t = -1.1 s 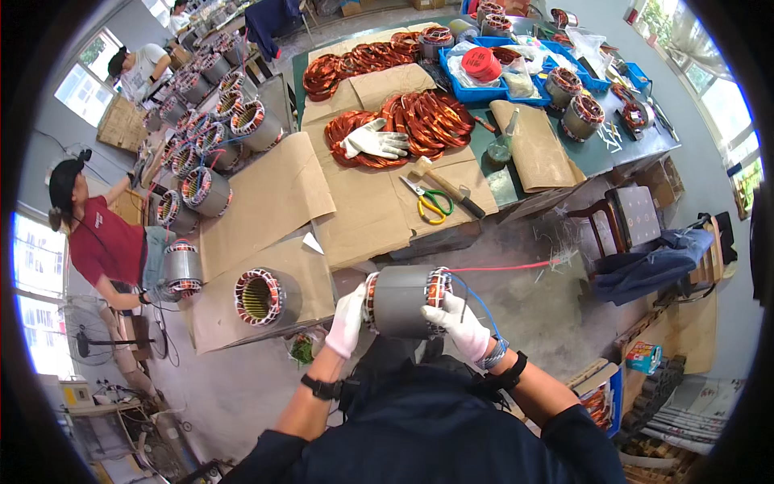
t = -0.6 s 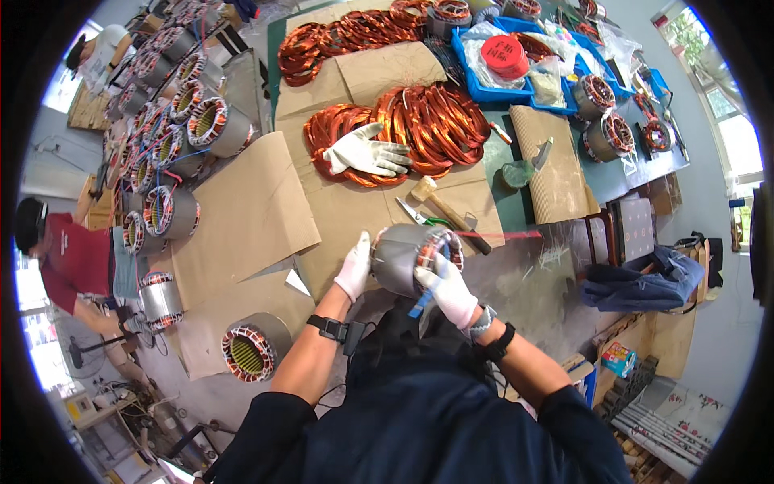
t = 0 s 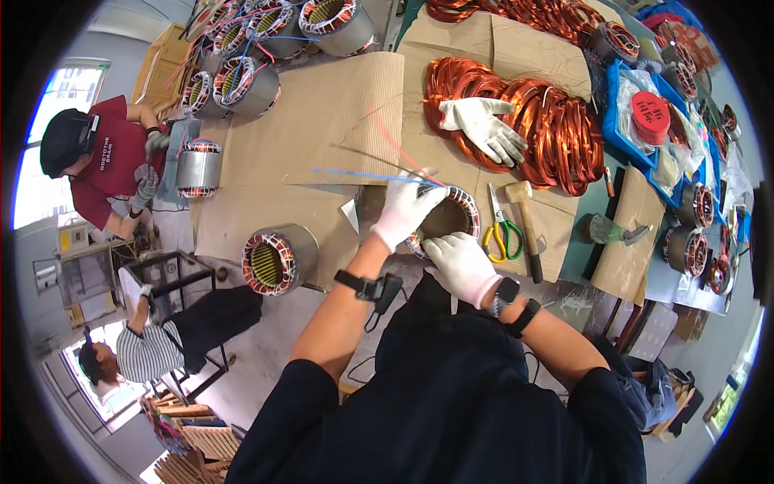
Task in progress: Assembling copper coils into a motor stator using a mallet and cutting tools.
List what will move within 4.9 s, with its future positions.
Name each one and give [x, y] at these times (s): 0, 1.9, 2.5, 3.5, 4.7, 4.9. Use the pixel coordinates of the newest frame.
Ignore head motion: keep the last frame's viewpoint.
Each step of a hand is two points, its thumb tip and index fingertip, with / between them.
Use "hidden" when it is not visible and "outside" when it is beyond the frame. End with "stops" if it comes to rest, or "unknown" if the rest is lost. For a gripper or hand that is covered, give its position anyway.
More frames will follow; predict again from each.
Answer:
scissors with yellow and green handles: [499, 225] [499, 225] [499, 225] [500, 271] [475, 267] [481, 272]
left hand: [437, 191]/[432, 178] [395, 225]/[404, 206] [428, 241]/[430, 231] [434, 189]/[412, 182] [408, 204]/[397, 204] [408, 205]/[397, 205]
right hand: [429, 269]/[433, 254] [497, 286]/[497, 278] [504, 271]/[508, 260] [486, 276]/[504, 262] [470, 273]/[480, 274] [477, 278]/[487, 274]

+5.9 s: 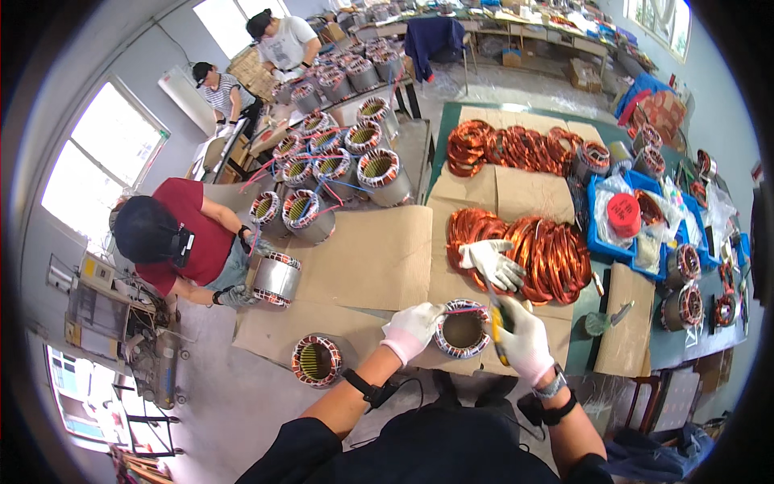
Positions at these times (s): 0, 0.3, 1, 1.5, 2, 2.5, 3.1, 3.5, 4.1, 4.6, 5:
grey motor stator with copper windings and lead wires: [463, 329] [463, 329] [465, 325] [468, 324] [463, 316] [456, 301] [485, 353] [467, 322] stops
scissors with yellow and green handles: [497, 319] [459, 296] [527, 373] [508, 355] [509, 337] [515, 344] stops
left hand: [440, 318]/[442, 311] [447, 324]/[443, 325] [471, 337]/[474, 333] [484, 355]/[479, 342] [484, 342]/[479, 331] [473, 300]/[465, 295] [465, 317]/[463, 325] [434, 301]/[439, 298] [439, 309]/[443, 301] [406, 302]/[405, 294] [407, 304]/[404, 291]
right hand: [492, 328]/[500, 303] [465, 306]/[470, 284] [523, 379]/[533, 368] [507, 360]/[517, 354] [504, 345]/[514, 337] [484, 322]/[468, 319] [490, 359]/[490, 365] [454, 357]/[458, 351] [511, 367]/[517, 351] [514, 368]/[521, 341] [519, 362]/[528, 338]

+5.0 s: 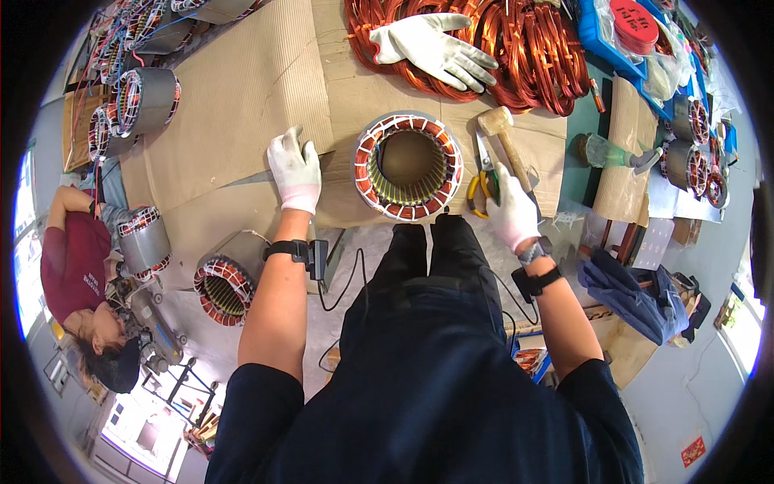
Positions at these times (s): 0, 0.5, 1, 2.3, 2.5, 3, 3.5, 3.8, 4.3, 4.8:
wooden mallet with black grip: [509, 155] [514, 153] [534, 117] [483, 213] [460, 253] [461, 191] [417, 225] [413, 231] [445, 216] [447, 269]
left hand: [308, 143]/[297, 128] [306, 143]/[295, 126] [339, 157]/[344, 124] [363, 144]/[358, 122] [339, 149]/[354, 122] [323, 155]/[346, 125] [317, 153]/[337, 122] [320, 154]/[339, 124] [325, 153]/[337, 125] [311, 176]/[307, 158]
right hand: [496, 198]/[505, 163] [522, 189]/[531, 177] [531, 228]/[534, 200] [532, 262]/[536, 239] [530, 248]/[534, 236] [523, 226]/[535, 211] [433, 274]/[441, 269] [435, 288]/[448, 272] [447, 291]/[453, 281] [533, 245]/[527, 231]

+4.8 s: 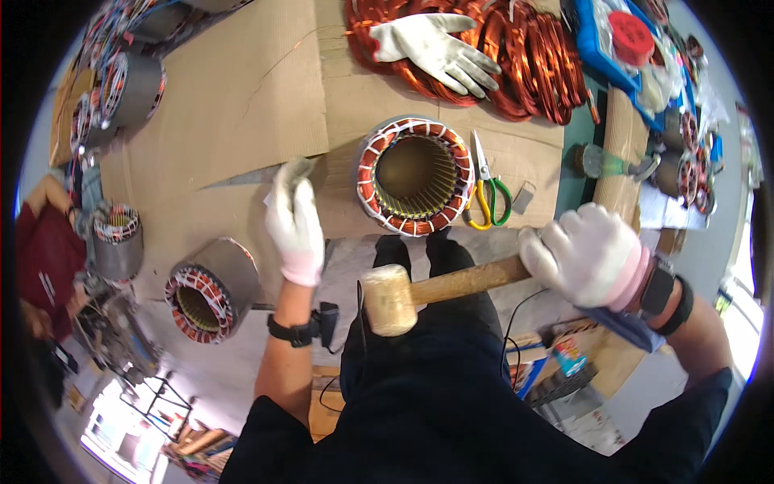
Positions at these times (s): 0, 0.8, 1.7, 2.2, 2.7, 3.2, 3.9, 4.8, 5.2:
scissors with yellow and green handles: [486, 183] [486, 183] [486, 183] [484, 221] [508, 168] [499, 159] [508, 163] [494, 172] [493, 173]
wooden mallet with black grip: [453, 284] [481, 125] [531, 156] [514, 140] stops
left hand: [294, 180]/[290, 161] [254, 168]/[238, 164] [255, 166]/[240, 160] [255, 167]/[241, 162] [259, 166]/[244, 158] [258, 173]/[246, 171] [259, 171]/[247, 169] [244, 181]/[235, 174] [244, 182]/[233, 175]
right hand: [543, 254]/[538, 239] [540, 105]/[545, 88] [540, 168]/[540, 146] [487, 213]/[501, 171] [532, 197]/[535, 153] [510, 173]/[530, 148] [529, 185]/[529, 160] [500, 188]/[499, 162] [499, 187]/[499, 163]

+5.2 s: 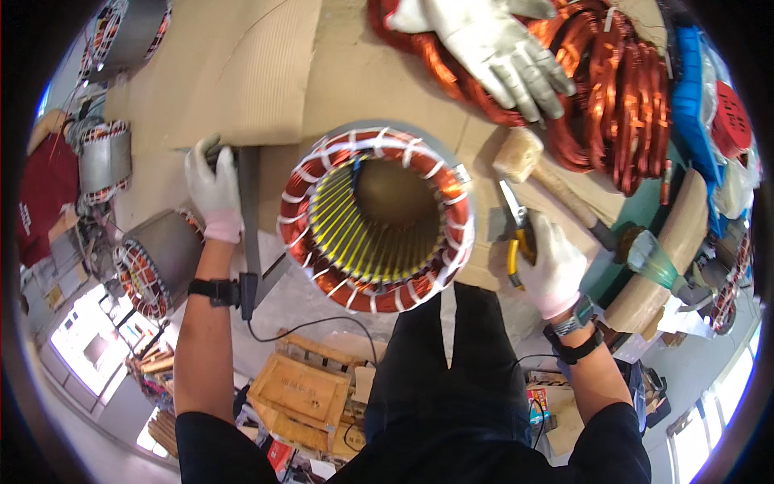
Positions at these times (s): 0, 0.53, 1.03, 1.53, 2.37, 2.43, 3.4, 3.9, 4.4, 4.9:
grey motor stator with copper windings and lead wires: [376, 215] [376, 215] [376, 215] [376, 215] [376, 215] [376, 215] [376, 215] [376, 215] [383, 175] [371, 229]
scissors with yellow and green handles: [520, 230] [529, 226] [539, 225] [539, 220] [531, 243] [535, 250] [543, 242] [532, 238] [531, 249] [531, 249]
left hand: [222, 149]/[214, 138] [224, 144]/[217, 132] [220, 137]/[215, 125] [216, 135]/[212, 124] [225, 137]/[219, 128] [226, 138]/[220, 128] [225, 154]/[217, 140] [254, 177]/[233, 146] [370, 246]/[364, 220] [313, 184]/[311, 184]
right hand: [523, 245]/[534, 215] [528, 243]/[539, 213] [537, 237]/[552, 211] [537, 236]/[553, 210] [537, 252]/[547, 217] [538, 254]/[548, 219] [526, 266]/[540, 230] [520, 268]/[542, 235] [416, 245]/[420, 228] [446, 256]/[419, 242]

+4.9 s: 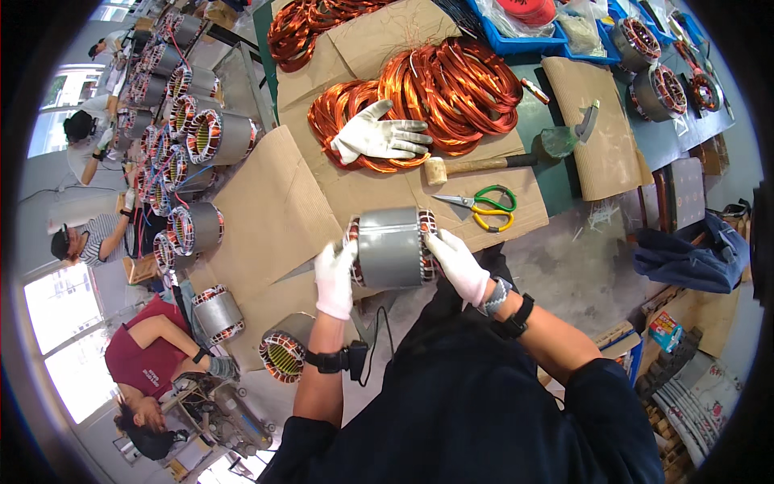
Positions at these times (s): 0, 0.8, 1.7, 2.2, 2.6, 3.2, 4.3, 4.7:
grey motor stator with copper windings and lead wires: [391, 247] [400, 245] [392, 226] [401, 245] [390, 220] [391, 249] [267, 282] [259, 298]
left hand: [355, 241]/[356, 244] [358, 253]/[364, 252] [360, 250]/[362, 260] [357, 238]/[372, 239] [356, 234]/[364, 240] [368, 260]/[368, 264] [293, 262]/[286, 266] [324, 321]/[307, 315]
right hand: [427, 235]/[417, 241] [434, 241]/[433, 244] [432, 241]/[432, 240] [433, 213]/[426, 226] [429, 214]/[428, 217] [424, 238]/[414, 232] [341, 257]/[344, 251] [403, 254]/[408, 246]

